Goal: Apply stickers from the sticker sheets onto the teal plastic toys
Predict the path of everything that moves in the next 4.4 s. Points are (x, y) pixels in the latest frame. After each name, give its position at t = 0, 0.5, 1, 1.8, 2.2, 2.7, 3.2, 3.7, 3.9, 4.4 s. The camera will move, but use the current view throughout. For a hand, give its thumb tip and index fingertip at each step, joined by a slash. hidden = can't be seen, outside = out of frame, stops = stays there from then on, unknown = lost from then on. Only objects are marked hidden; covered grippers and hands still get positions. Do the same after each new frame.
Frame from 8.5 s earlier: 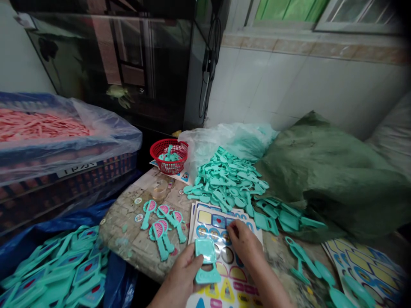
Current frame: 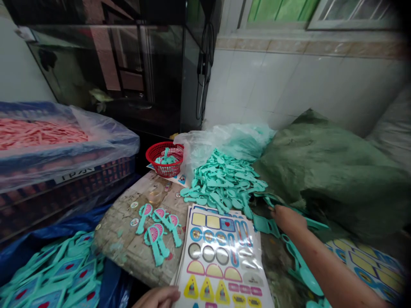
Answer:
teal square toy with handle: hidden (212, 253) (197, 276) (213, 256) (193, 255) (206, 249) (207, 250) (207, 250) (206, 251) (208, 290)
blue heart sticker: (227, 224) (227, 224) (227, 224) (227, 224) (227, 224) (227, 224) (228, 225) (228, 233) (231, 245) (216, 284)
right hand: (268, 211)/(273, 212) (219, 271)/(221, 280) (226, 266)/(223, 264) (225, 257)/(226, 270) (238, 240)/(230, 240) (239, 227)/(240, 231) (234, 229)/(239, 233) (237, 236)/(243, 245) (241, 251)/(248, 262) (225, 287)/(236, 293)

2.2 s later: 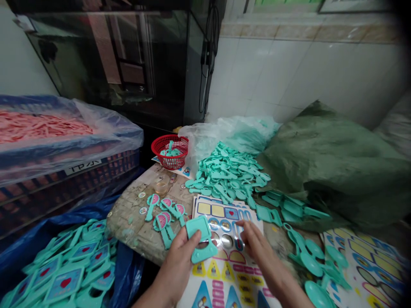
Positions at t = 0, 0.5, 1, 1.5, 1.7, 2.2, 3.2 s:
teal square toy with handle: (201, 238) (212, 234) (213, 235) (213, 234) (212, 235) (216, 267) (216, 283)
blue heart sticker: (231, 213) (231, 213) (232, 214) (233, 220) (236, 229) (223, 262) (217, 269)
left hand: (202, 230)/(206, 224) (214, 226)/(214, 221) (216, 227)/(215, 220) (214, 228)/(215, 220) (215, 228)/(215, 221) (205, 237)/(224, 244) (203, 244)/(228, 258)
right hand: (243, 225)/(234, 226) (242, 215)/(243, 219) (237, 217)/(242, 221) (242, 222)/(247, 231) (246, 234)/(252, 245) (231, 265)/(241, 270) (228, 270)/(237, 276)

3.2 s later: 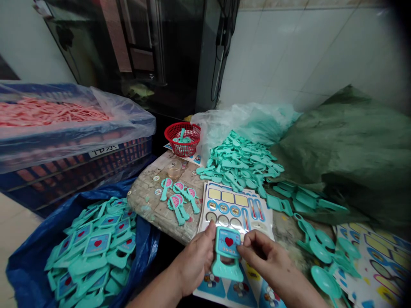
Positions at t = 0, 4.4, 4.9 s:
right hand: (238, 245)/(246, 251) (287, 209)/(286, 214) (261, 186)/(263, 189)

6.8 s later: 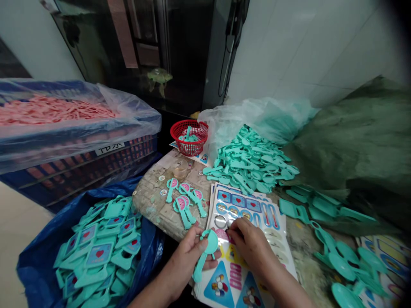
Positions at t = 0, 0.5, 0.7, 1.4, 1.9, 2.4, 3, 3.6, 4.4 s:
teal round-headed toy key: (205, 252) (205, 252) (205, 251) (205, 252) (205, 249) (223, 264) (226, 268) (226, 270) (189, 229)
pink semicircle sticker: (222, 234) (222, 234) (222, 234) (222, 237) (236, 241) (227, 258) (226, 257) (226, 257) (191, 220)
left hand: (209, 236)/(207, 233) (210, 236)/(207, 234) (209, 236)/(207, 235) (210, 236)/(207, 235) (206, 236)/(206, 230) (218, 253)/(215, 249) (224, 263)/(219, 260) (225, 264)/(221, 261) (187, 223)/(186, 221)
right hand: (232, 229)/(232, 234) (225, 229)/(227, 234) (229, 227)/(229, 232) (225, 231)/(229, 236) (242, 236)/(246, 247) (233, 254)/(238, 265) (232, 254)/(238, 262) (231, 255)/(238, 262) (264, 221)/(276, 237)

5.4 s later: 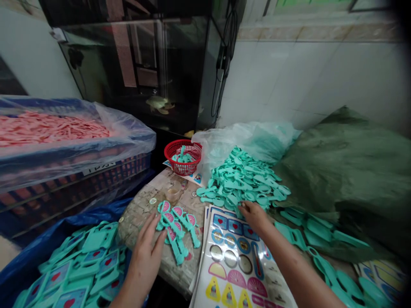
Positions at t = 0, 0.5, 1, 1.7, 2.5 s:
teal round-headed toy key: (239, 210) (226, 235) outside outside (223, 304)
pink semicircle sticker: (237, 278) (237, 278) (237, 278) (239, 277) (222, 287)
left hand: (166, 230)/(163, 216) (201, 262)/(200, 241) (219, 285)/(218, 284) (218, 284)/(220, 280) (211, 288)/(216, 274)
right hand: (238, 207)/(241, 212) (229, 248)/(236, 258) (250, 271)/(246, 276) (241, 269)/(246, 276) (230, 285)/(235, 298)

